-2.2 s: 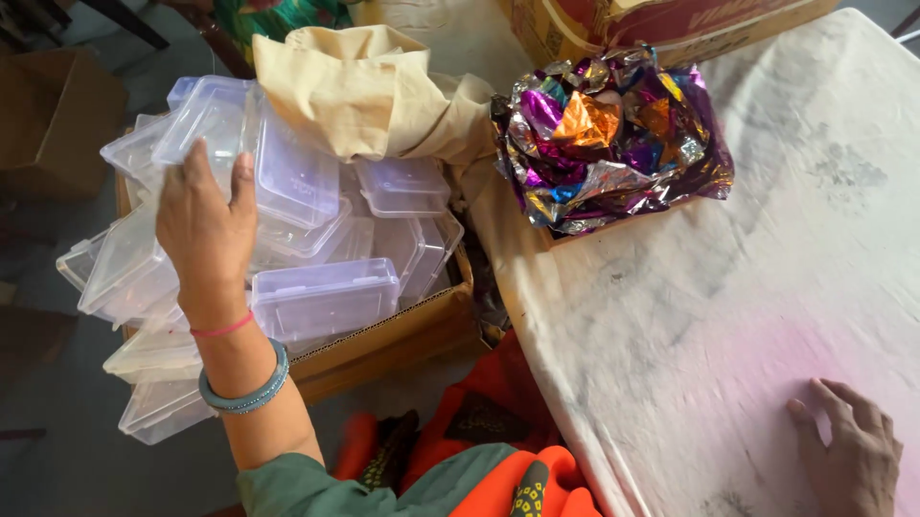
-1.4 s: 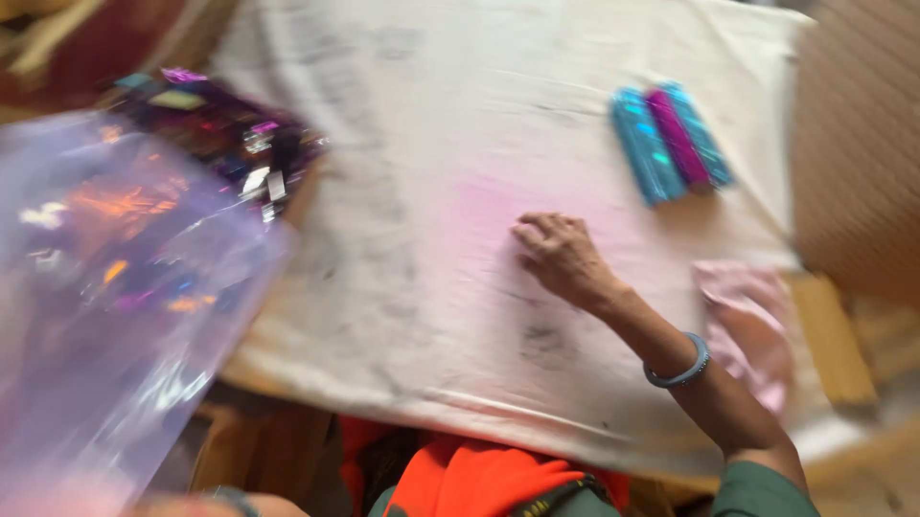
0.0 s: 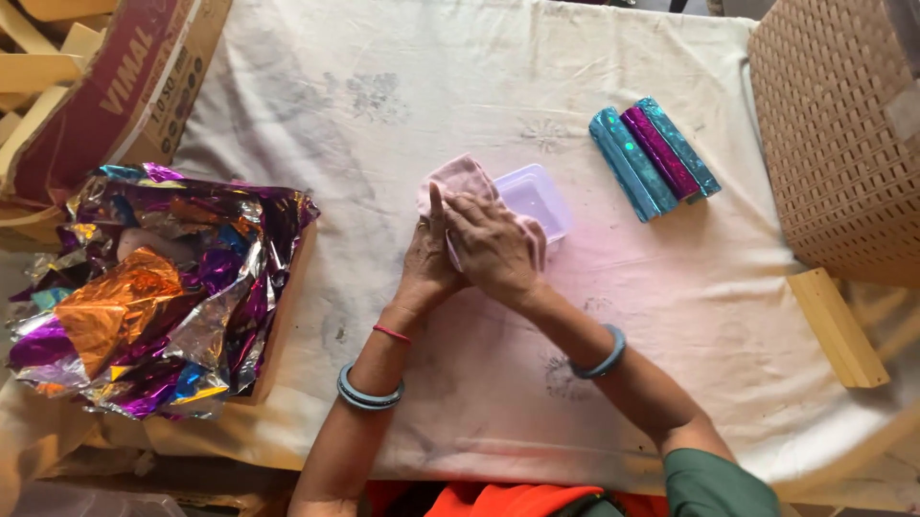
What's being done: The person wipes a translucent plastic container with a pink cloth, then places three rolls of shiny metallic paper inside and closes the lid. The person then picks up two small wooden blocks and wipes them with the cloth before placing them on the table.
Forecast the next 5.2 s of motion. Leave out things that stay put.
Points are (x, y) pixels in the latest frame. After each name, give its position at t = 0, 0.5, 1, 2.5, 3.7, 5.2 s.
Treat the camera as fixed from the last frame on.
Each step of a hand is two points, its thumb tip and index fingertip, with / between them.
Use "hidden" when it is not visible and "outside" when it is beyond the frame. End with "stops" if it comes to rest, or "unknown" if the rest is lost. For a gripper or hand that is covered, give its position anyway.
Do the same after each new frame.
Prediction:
translucent lidded plastic container: (510, 215) (506, 220) (495, 220) (524, 227) (489, 241) (495, 226)
pink cloth: (474, 204) (472, 206) (537, 212) (602, 176) (516, 210) (576, 204)
left hand: (486, 268)/(426, 186) (488, 272)/(426, 184) (490, 277)/(432, 183) (500, 262)/(484, 228) (439, 220)/(451, 212) (424, 212)/(443, 209)
right hand: (454, 232)/(449, 204) (467, 228)/(470, 218) (536, 232)/(535, 220) (608, 195)/(600, 186) (515, 227)/(510, 197) (565, 173)/(570, 165)

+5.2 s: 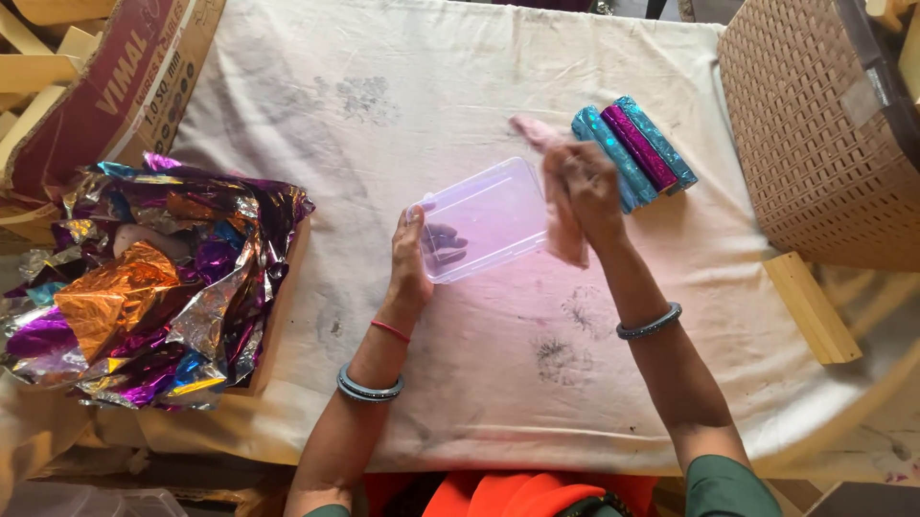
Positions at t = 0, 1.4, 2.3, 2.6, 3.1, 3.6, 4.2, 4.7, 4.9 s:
translucent lidded plastic container: (484, 220) (512, 231) (444, 191) (461, 218) (485, 214) (467, 215) (475, 219) (486, 226) (492, 229)
pink cloth: (561, 194) (578, 171) (486, 247) (532, 206) (542, 218) (519, 223) (472, 300) (572, 226) (567, 232)
left hand: (415, 207)/(434, 205) (463, 231)/(472, 219) (423, 228)/(426, 217) (502, 259)/(509, 265) (425, 209)/(404, 211) (412, 216)/(418, 215) (418, 211)/(399, 200) (468, 288)/(453, 204) (472, 274)/(453, 204)
right hand: (550, 166)/(554, 159) (576, 199)/(578, 174) (481, 264)/(486, 238) (504, 241)/(530, 206) (544, 216)/(545, 193) (533, 219)/(540, 191) (476, 296)/(475, 297) (590, 202)/(589, 197) (580, 210)/(578, 207)

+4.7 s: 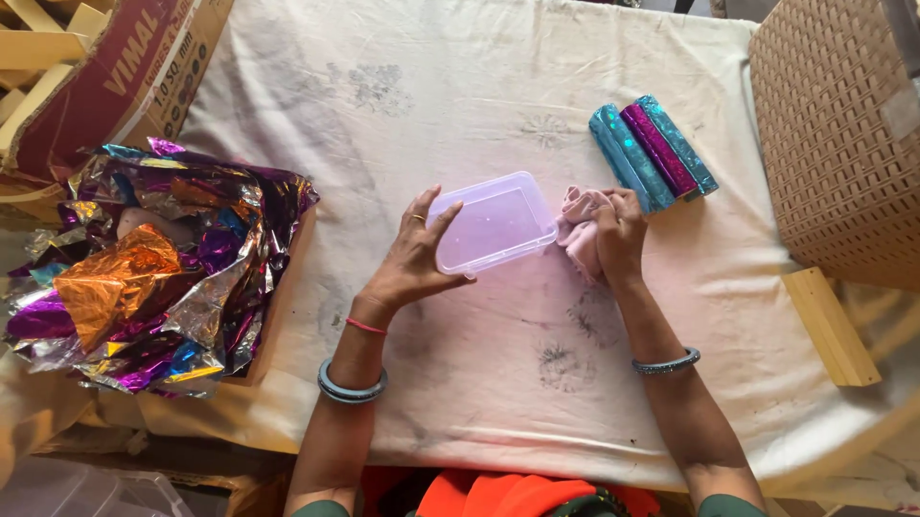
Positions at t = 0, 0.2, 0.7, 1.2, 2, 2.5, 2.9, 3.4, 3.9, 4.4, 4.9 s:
translucent lidded plastic container: (492, 224) (498, 227) (490, 233) (474, 252) (500, 247) (508, 243) (512, 248) (507, 248) (488, 230) (475, 206) (496, 206)
pink cloth: (581, 227) (574, 233) (563, 258) (557, 253) (453, 216) (466, 214) (508, 220) (525, 214) (513, 213) (513, 215) (477, 243)
left hand: (472, 287)/(459, 201) (476, 273)/(459, 201) (477, 268)/(458, 204) (413, 198)/(430, 217) (424, 210)/(462, 183) (433, 217)/(466, 184) (451, 219)/(479, 198) (478, 232)/(490, 213) (441, 218)/(460, 194) (441, 220)/(441, 212) (458, 225)/(470, 222)
right hand: (600, 203)/(599, 197) (589, 210)/(587, 208) (534, 247)/(546, 200) (551, 291)/(541, 249) (465, 237)/(445, 211) (470, 234)/(456, 218) (500, 231)/(485, 242) (518, 233)/(520, 203) (503, 231)/(500, 212) (515, 235)/(508, 207) (473, 280)/(454, 263)

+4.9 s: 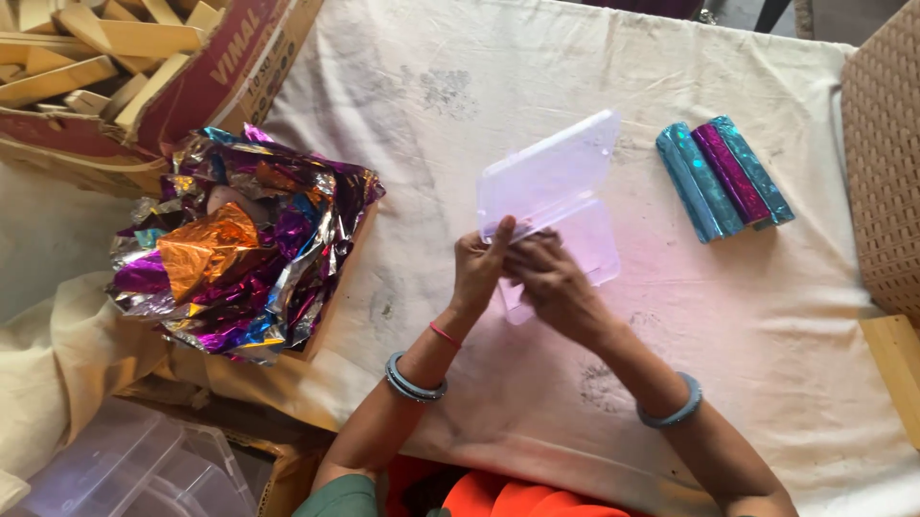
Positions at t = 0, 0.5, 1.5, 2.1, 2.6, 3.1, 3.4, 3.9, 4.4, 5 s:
translucent lidded plastic container: (552, 213) (591, 226) (556, 201) (583, 217) (574, 218) (593, 226) (566, 214) (552, 196) (555, 219) (597, 223)
pink cloth: (529, 247) (536, 246) (548, 244) hidden hidden hidden (551, 295) (527, 285) (560, 251) (567, 230)
left hand: (512, 227)/(524, 225) (537, 255)/(541, 235) (519, 230)/(529, 219) (538, 255)/(551, 225) (533, 252)/(545, 221) (552, 274)/(561, 235) (526, 249)/(535, 230) (507, 232)/(520, 216) (517, 241)/(525, 224) (550, 261)/(558, 227)
right hand: (522, 283)/(505, 264) (554, 255)/(561, 240) (536, 260)/(527, 245) (567, 225)/(585, 206) (566, 233)/(586, 219) (533, 310)/(535, 299) (558, 255)/(541, 259) (533, 280)/(525, 240) (558, 270)/(556, 264) (552, 294)/(544, 280)

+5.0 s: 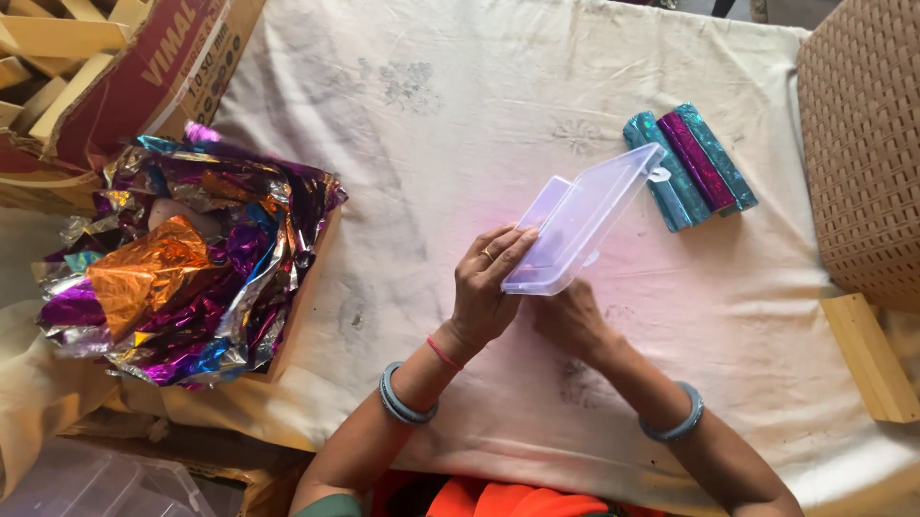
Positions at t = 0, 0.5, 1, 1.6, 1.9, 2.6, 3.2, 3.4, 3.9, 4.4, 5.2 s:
translucent lidded plastic container: (575, 224) (493, 198) (498, 201) (521, 210) (568, 231) (544, 220) (614, 265) (562, 227) (475, 196) (463, 182) (504, 201)
pink cloth: (545, 230) (551, 210) (539, 199) (548, 196) (563, 302) (507, 283) (519, 302) (523, 308) (531, 271) (564, 268) (521, 319)
left hand: (530, 266)/(536, 230) (460, 221)/(478, 207) (468, 225)/(483, 211) (489, 236)/(494, 217) (515, 258)/(523, 226) (498, 245)/(505, 219) (551, 285)/(563, 256) (520, 261)/(527, 236) (456, 219)/(452, 196) (446, 216)/(443, 196) (470, 221)/(472, 202)
right hand: (532, 294)/(524, 281) (541, 238)/(538, 206) (524, 228)/(525, 192) (526, 217)/(543, 188) (542, 266)/(554, 245) (510, 310)/(506, 305) (541, 294)/(537, 282) (537, 309)/(526, 310) (494, 287)/(493, 268) (561, 248)/(560, 237) (553, 258)/(549, 235)

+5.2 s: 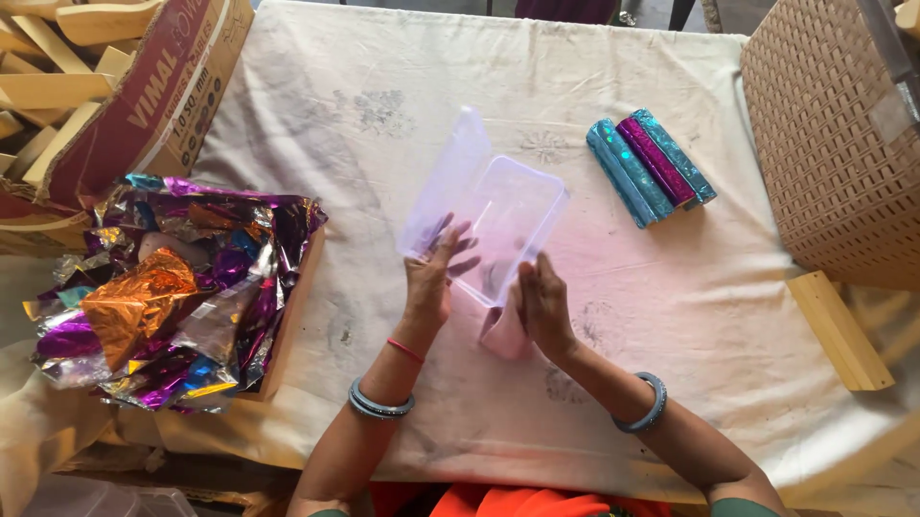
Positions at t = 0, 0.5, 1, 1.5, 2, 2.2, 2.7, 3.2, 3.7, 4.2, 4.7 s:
translucent lidded plastic container: (483, 211) (475, 210) (485, 215) (513, 265) (497, 238) (493, 247) (472, 225) (475, 205) (476, 199) (482, 191) (504, 222)
pink cloth: (507, 323) (510, 258) (549, 214) (507, 267) (510, 274) (527, 262) (566, 248) (526, 231) (532, 278) (479, 252) (562, 200)
left hand: (452, 232)/(454, 215) (440, 232)/(444, 224) (467, 238)/(474, 235) (485, 250)/(477, 207) (479, 247)/(492, 232) (472, 245)/(480, 227) (450, 229)/(459, 219) (453, 232)/(453, 212) (445, 235)/(476, 229) (451, 240)/(469, 223) (461, 235)/(471, 220)
right hand: (533, 262)/(529, 241) (503, 274)/(509, 249) (579, 188)/(553, 177) (527, 219)/(502, 209) (493, 267)/(486, 239) (530, 250)/(523, 222) (581, 214)/(563, 209) (536, 227)/(530, 200) (477, 295)/(461, 288) (461, 274)/(453, 256) (556, 212)/(560, 180)

